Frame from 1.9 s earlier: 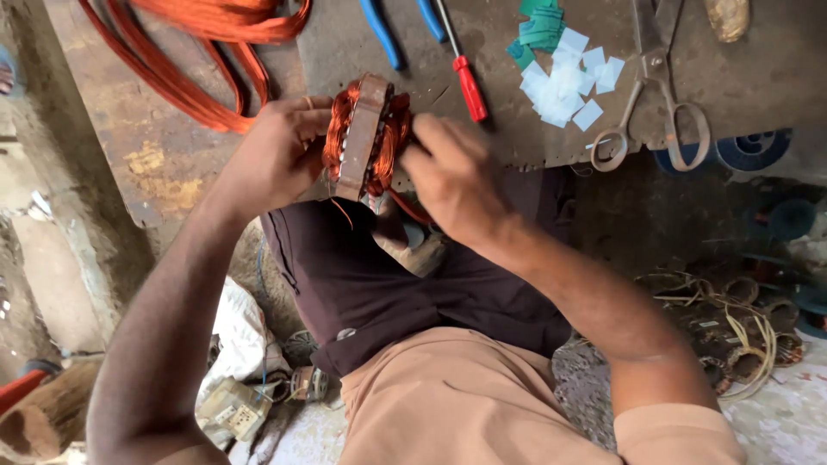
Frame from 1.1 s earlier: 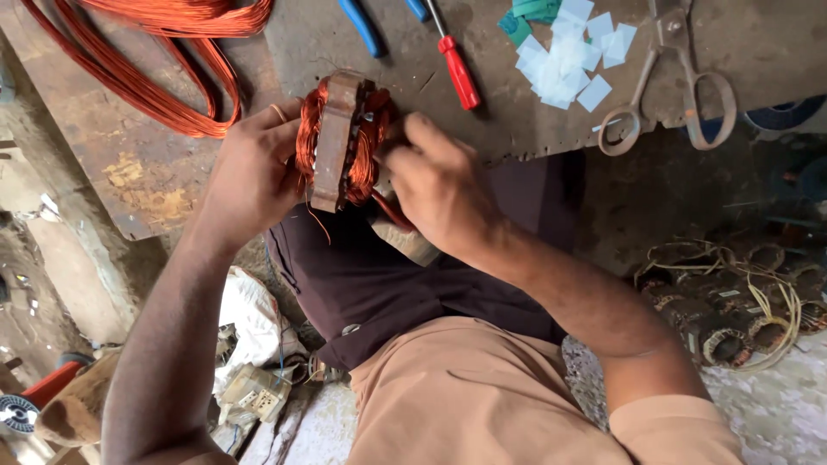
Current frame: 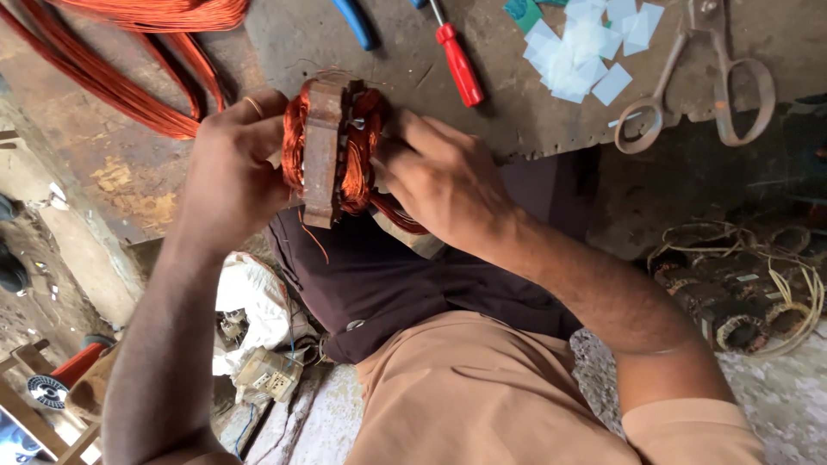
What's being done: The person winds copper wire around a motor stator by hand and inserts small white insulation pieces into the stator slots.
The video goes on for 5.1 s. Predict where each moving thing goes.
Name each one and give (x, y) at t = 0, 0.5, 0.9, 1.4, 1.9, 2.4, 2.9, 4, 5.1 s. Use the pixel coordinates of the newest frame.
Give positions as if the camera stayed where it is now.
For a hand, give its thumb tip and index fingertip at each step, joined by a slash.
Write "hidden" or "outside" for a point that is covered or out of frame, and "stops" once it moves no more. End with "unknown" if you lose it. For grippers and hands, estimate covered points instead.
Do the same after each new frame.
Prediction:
motor stator with copper windings: (326, 149) (321, 145) (320, 145) (317, 142) (326, 142) (322, 141) (284, 150) (290, 187) (312, 203)
left hand: (320, 158)/(331, 127) (307, 138)/(314, 124) (295, 125)/(300, 108) (330, 148)/(330, 89) (300, 138)/(330, 96) (307, 145)/(327, 99) (302, 138)/(284, 93) (314, 153)/(297, 123) (322, 166)/(324, 127)
right hand: (383, 166)/(398, 167) (370, 159)/(386, 151) (369, 157)/(385, 149) (384, 157)/(386, 145) (436, 156)/(427, 151) (421, 170)/(395, 155) (346, 164)/(270, 140) (450, 181)/(436, 163) (397, 261)/(385, 249)

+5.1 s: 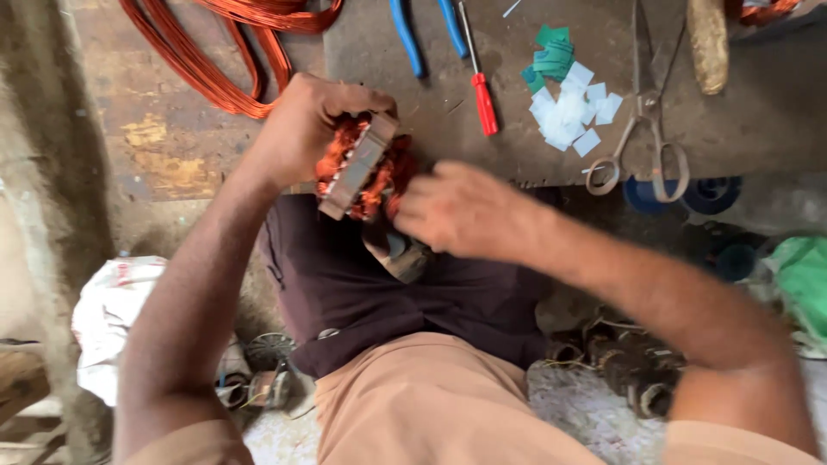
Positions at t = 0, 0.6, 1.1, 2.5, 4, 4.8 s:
motor stator with copper windings: (359, 167) (364, 136) (357, 138) (357, 132) (357, 136) (352, 138)
left hand: (374, 138)/(388, 105) (390, 112)/(388, 67) (364, 136)/(372, 74) (382, 140)/(388, 119) (366, 131)/(366, 130) (361, 129)/(369, 121)
right hand: (421, 231)/(412, 219) (410, 179)/(413, 172) (420, 164)/(420, 163) (404, 161)/(403, 152) (399, 151)/(405, 149) (389, 155)/(395, 137)

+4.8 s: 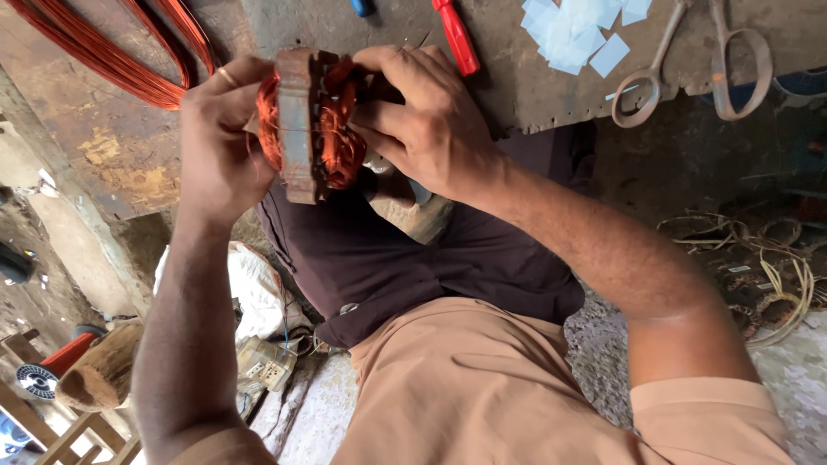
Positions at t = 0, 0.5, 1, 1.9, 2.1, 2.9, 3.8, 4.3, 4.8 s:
motor stator with copper windings: (302, 125) (307, 125) (305, 125) (296, 121) (298, 123) (288, 134) (303, 125) stops
left hand: (310, 113)/(315, 101) (306, 111)/(301, 117) (299, 121)/(297, 100) (292, 124)/(287, 99) (296, 140)/(292, 91) (316, 127)/(269, 54) (319, 126)/(298, 54) (308, 131)/(301, 47) (310, 130)/(295, 46)
right hand: (354, 134)/(355, 111) (357, 132)/(356, 110) (352, 137)/(354, 112) (354, 134)/(350, 111) (352, 135)/(344, 108) (367, 99)/(377, 104) (369, 132)/(363, 132) (382, 147)/(401, 134) (451, 118)/(444, 114)

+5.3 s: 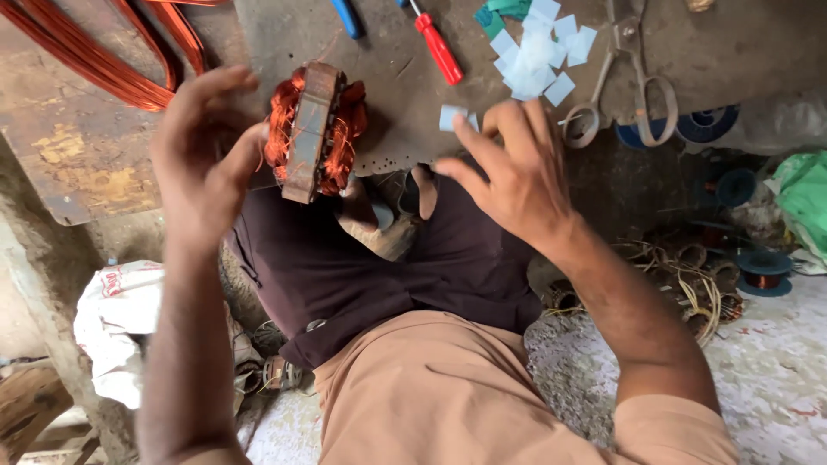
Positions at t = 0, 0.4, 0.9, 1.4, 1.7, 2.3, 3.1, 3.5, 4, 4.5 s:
small white insulation piece: (454, 119) (440, 173) (515, 82) (433, 221) (433, 231) (370, 145) hidden hidden hidden hidden
left hand: (283, 144)/(262, 93) (409, 244)/(394, 242) (447, 221)/(440, 208) (420, 225)/(417, 210) (424, 239)/(418, 222) (216, 172)/(220, 173) (323, 125)/(311, 82) (323, 120)/(317, 86) (315, 119)/(314, 78) (337, 115)/(330, 74)
right hand: (450, 156)/(463, 109) (454, 172)/(456, 168) (518, 80)/(523, 77) (437, 226)/(440, 204) (436, 235)/(439, 219) (377, 148)/(381, 141) (377, 145)/(390, 154) (373, 141)/(387, 149) (376, 138)/(387, 150) (385, 124)/(399, 130)

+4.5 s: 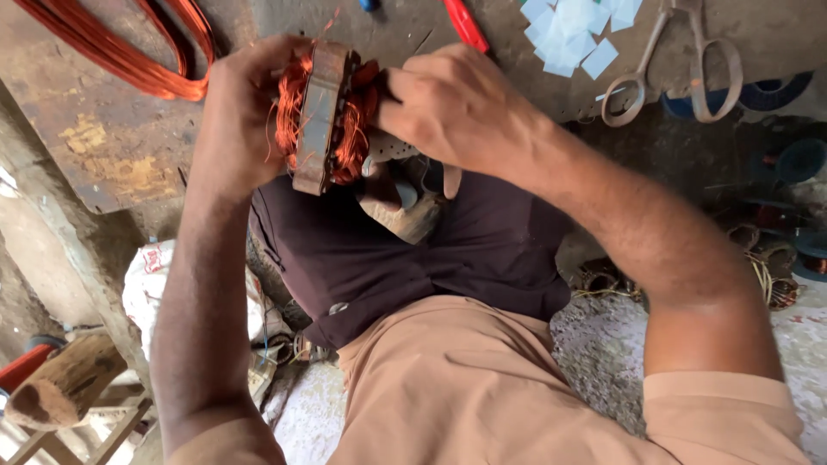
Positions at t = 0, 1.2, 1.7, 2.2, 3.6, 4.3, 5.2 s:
left hand: (338, 98)/(329, 53) (320, 104)/(317, 71) (327, 102)/(320, 70) (325, 101)/(315, 65) (339, 124)/(309, 42) (296, 73)/(300, 42) (303, 68)/(303, 41)
right hand: (392, 106)/(408, 112) (369, 125)/(379, 123) (381, 123)/(386, 119) (376, 126)/(368, 119) (412, 127)/(407, 120) (371, 101)/(365, 74) (370, 99)/(366, 78)

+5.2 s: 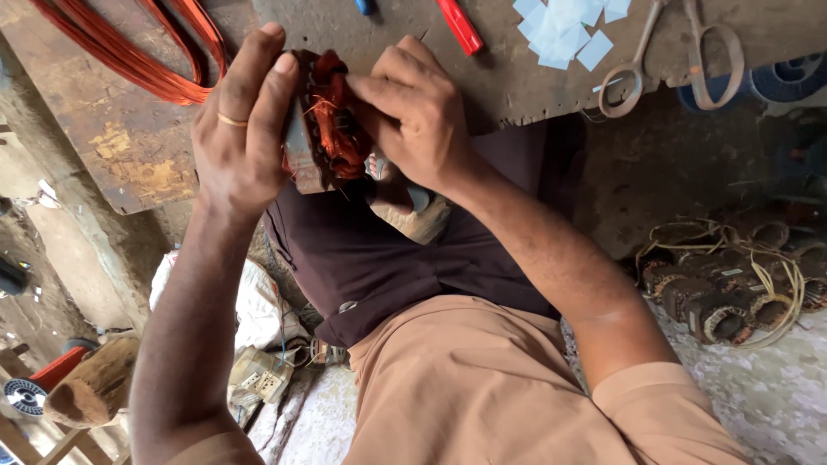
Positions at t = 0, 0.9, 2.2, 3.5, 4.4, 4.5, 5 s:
left hand: (290, 76)/(283, 51) (278, 91)/(298, 61) (288, 112)/(282, 65) (308, 125)/outside (317, 113)/(317, 140) (321, 114)/(317, 139) (316, 119)/(327, 139)
right hand: (359, 103)/(352, 83) (339, 99)/(340, 20) (387, 90)/(381, 81) (378, 121)/(332, 32) (374, 148)/(380, 138) (369, 154)/(375, 144) (371, 162)/(373, 146)

